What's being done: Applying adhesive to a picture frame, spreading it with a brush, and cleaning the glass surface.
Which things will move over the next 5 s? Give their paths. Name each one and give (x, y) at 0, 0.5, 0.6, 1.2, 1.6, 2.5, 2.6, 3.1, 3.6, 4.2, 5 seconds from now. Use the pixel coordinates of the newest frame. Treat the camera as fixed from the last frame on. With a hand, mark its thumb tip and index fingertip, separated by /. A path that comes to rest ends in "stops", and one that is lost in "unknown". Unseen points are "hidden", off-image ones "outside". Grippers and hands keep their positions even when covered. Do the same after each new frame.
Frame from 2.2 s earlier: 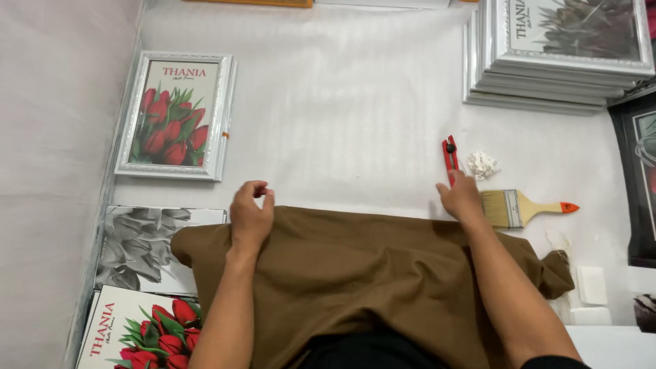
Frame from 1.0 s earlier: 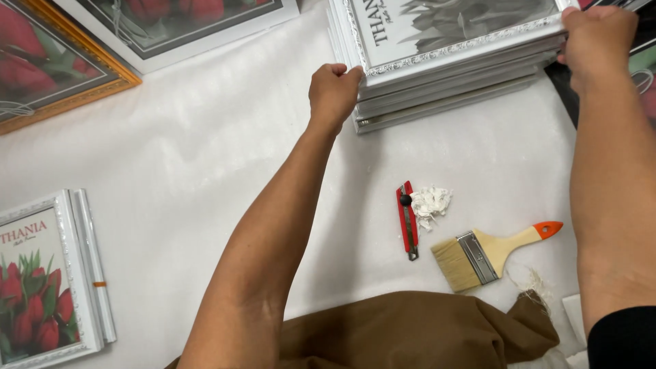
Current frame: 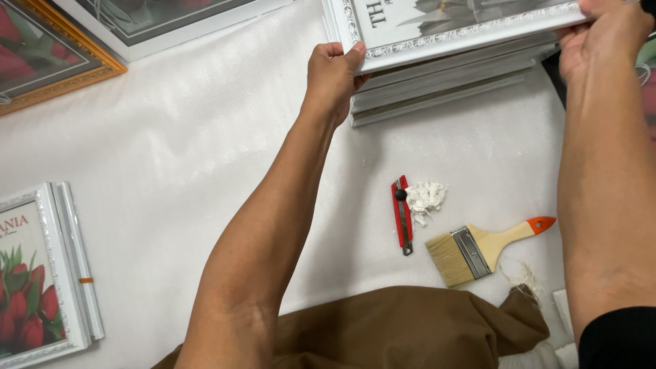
white ornate picture frame: (461, 12) (292, 209) (248, 280) outside outside (247, 294) (253, 294) (259, 292) (261, 285) (259, 283) (256, 278)
left hand: (358, 45)/(351, 51) (200, 289)/(194, 253) (172, 338)/(160, 307) outside outside (190, 322)/(171, 312) (198, 320)/(178, 309) (207, 323)/(183, 306) (208, 316)/(184, 303) (203, 319)/(183, 304) (213, 332)/(184, 313)
right hand: (596, 7)/outside (467, 242)/(477, 180) (402, 288)/(423, 230) outside/(359, 352) outside/(347, 352) (334, 273)/(342, 257) (336, 275)/(347, 255) (337, 283)/(350, 256) (337, 278)/(351, 251) (334, 278)/(349, 252) (362, 262)/(382, 242)

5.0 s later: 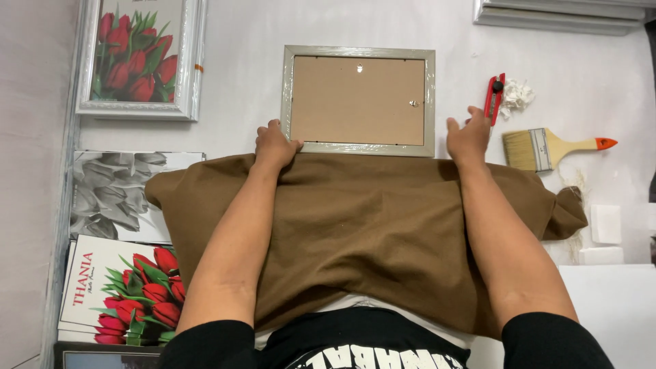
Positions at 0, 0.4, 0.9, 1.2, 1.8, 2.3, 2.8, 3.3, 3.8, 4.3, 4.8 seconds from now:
red utility knife: (494, 100) (496, 104) (483, 82) (383, 117) (293, 55) (290, 58) (290, 125) (298, 138) (296, 66) (309, 55) (396, 60)
thin white scrap strip: hidden hidden hidden (418, 100) (357, 126) stops
left hand: (301, 144)/(276, 124) (282, 138)/(281, 135) (287, 143)/(288, 138) (295, 140)/(292, 136) (295, 135)/(290, 133) (294, 133)/(290, 132) (297, 130)/(293, 129) (298, 128)/(292, 130) (294, 129)/(288, 129) (290, 131)/(284, 130) (290, 135)/(284, 132)
right hand: (448, 121)/(469, 110) (491, 127)/(503, 123) (503, 90)/(500, 84) (413, 106)/(422, 106) (320, 65)/(327, 53) (315, 68)/(319, 62) (316, 128)/(317, 114) (316, 142)/(315, 130) (315, 86)/(310, 69) (325, 92)/(311, 73) (392, 97)/(383, 75)

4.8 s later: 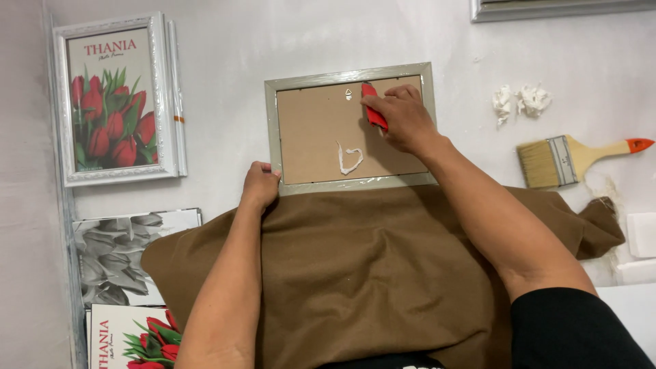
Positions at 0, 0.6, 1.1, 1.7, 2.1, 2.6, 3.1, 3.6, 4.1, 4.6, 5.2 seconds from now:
red utility knife: (374, 106) (404, 107) (394, 138) (384, 168) (304, 156) (301, 151) (394, 138) (433, 137) (430, 141) (581, 102) (525, 106)
thin white scrap strip: (350, 160) (350, 160) (350, 160) (350, 160) (350, 160) (350, 160) (350, 160) (350, 160) (350, 160) (423, 131) hidden
left hand: (279, 174)/(273, 171) (281, 177)/(274, 174) (282, 169)/(275, 168) (279, 166)/(274, 163) (278, 170)/(274, 165) (276, 172)/(273, 168) (271, 174)/(269, 169) (270, 178)/(268, 173) (332, 161)/(319, 146) (414, 130)/(416, 131) (380, 122)/(378, 90)
right hand: (380, 125)/(367, 103) (406, 125)/(401, 96) (393, 152)/(397, 124) (385, 172)/(399, 160) (313, 149)/(307, 145) (308, 145)/(303, 147) (396, 136)/(389, 139) (433, 139)/(431, 141) (431, 142)/(424, 146) (587, 98)/(579, 84) (522, 94)/(515, 103)

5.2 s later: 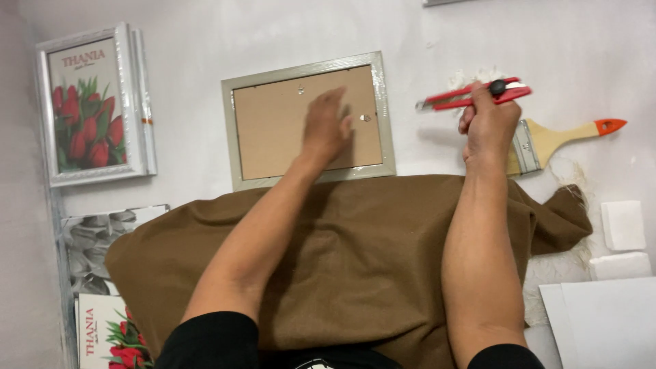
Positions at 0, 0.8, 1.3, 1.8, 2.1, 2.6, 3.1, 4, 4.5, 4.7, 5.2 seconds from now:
red utility knife: (475, 96) (423, 124) stops
left hand: (349, 118)/(344, 87) (279, 129)/(261, 105) (290, 129)/(254, 98) (290, 131)/(256, 98) (290, 142)/(266, 112) (289, 166)/(276, 154) (287, 170)/(277, 159) (258, 158)/(256, 151) (234, 130)/(225, 134) (237, 133)/(231, 135) (238, 132)/(230, 135)
right hand: (482, 83)/(476, 93) (346, 132)/(354, 107) (333, 121)/(354, 81) (333, 122)/(353, 83) (337, 128)/(351, 95) (355, 156)/(365, 145) (363, 159)/(365, 146) (362, 129)/(369, 125) (372, 106)/(383, 103) (373, 104)/(383, 103) (377, 104)/(382, 104)

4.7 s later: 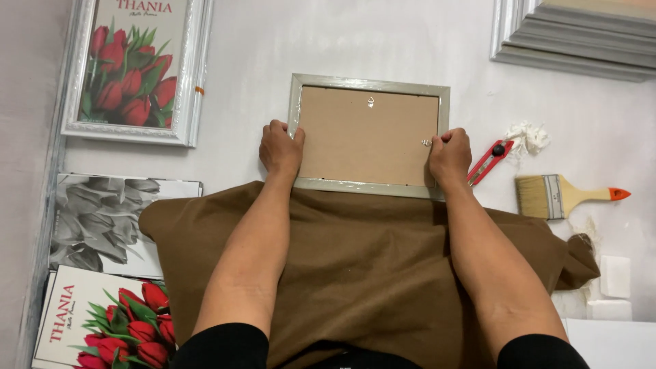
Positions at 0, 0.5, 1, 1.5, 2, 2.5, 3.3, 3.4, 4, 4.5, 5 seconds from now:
left hand: (297, 131)/(286, 131) (297, 131)/(286, 131) (326, 175)/(320, 169) (329, 180)/(320, 164) (310, 154)/(308, 154) (297, 134)/(292, 138) (306, 154)/(291, 131) (306, 153)/(292, 131) (301, 153)/(283, 131) stops
right hand: (436, 139)/(445, 140) (437, 140)/(442, 141) (406, 182)/(411, 179) (402, 192)/(408, 177) (425, 161)/(430, 159) (439, 140)/(444, 147) (341, 101)/(350, 86) (333, 93)/(344, 87) (424, 148)/(426, 147) (429, 152)/(431, 157) (435, 151)/(433, 158)

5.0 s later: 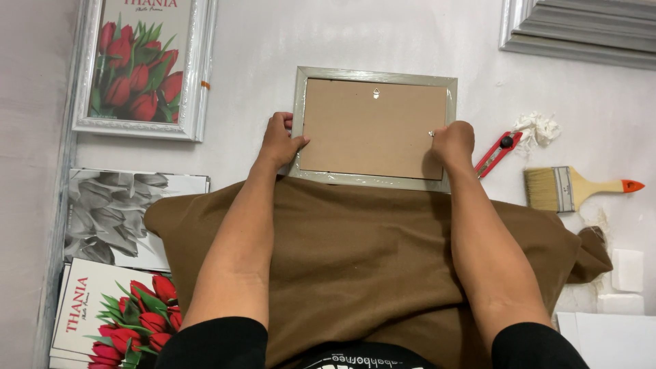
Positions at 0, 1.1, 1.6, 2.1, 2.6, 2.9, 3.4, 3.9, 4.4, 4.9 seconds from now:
brown backing board: (373, 129) (379, 127) (413, 111) (653, 171) (619, 177) (613, 177) stops
left hand: (308, 140)/(290, 119) (307, 139)/(292, 121) (308, 121)/(294, 120) (313, 121)/(295, 115) (314, 121)/(296, 115) (310, 132)/(291, 116) (308, 142)/(289, 124) (324, 134)/(322, 111) (328, 126)/(311, 98) (374, 125)/(377, 67)
right hand: (443, 134)/(441, 141) (441, 130)/(442, 134) (494, 118)/(496, 108) (654, 242)/outside (631, 241)/(632, 239) (577, 180)/(576, 175) (431, 152)/(452, 151) (422, 144)/(437, 121) (408, 153)/(425, 140) (379, 180)/(367, 185)

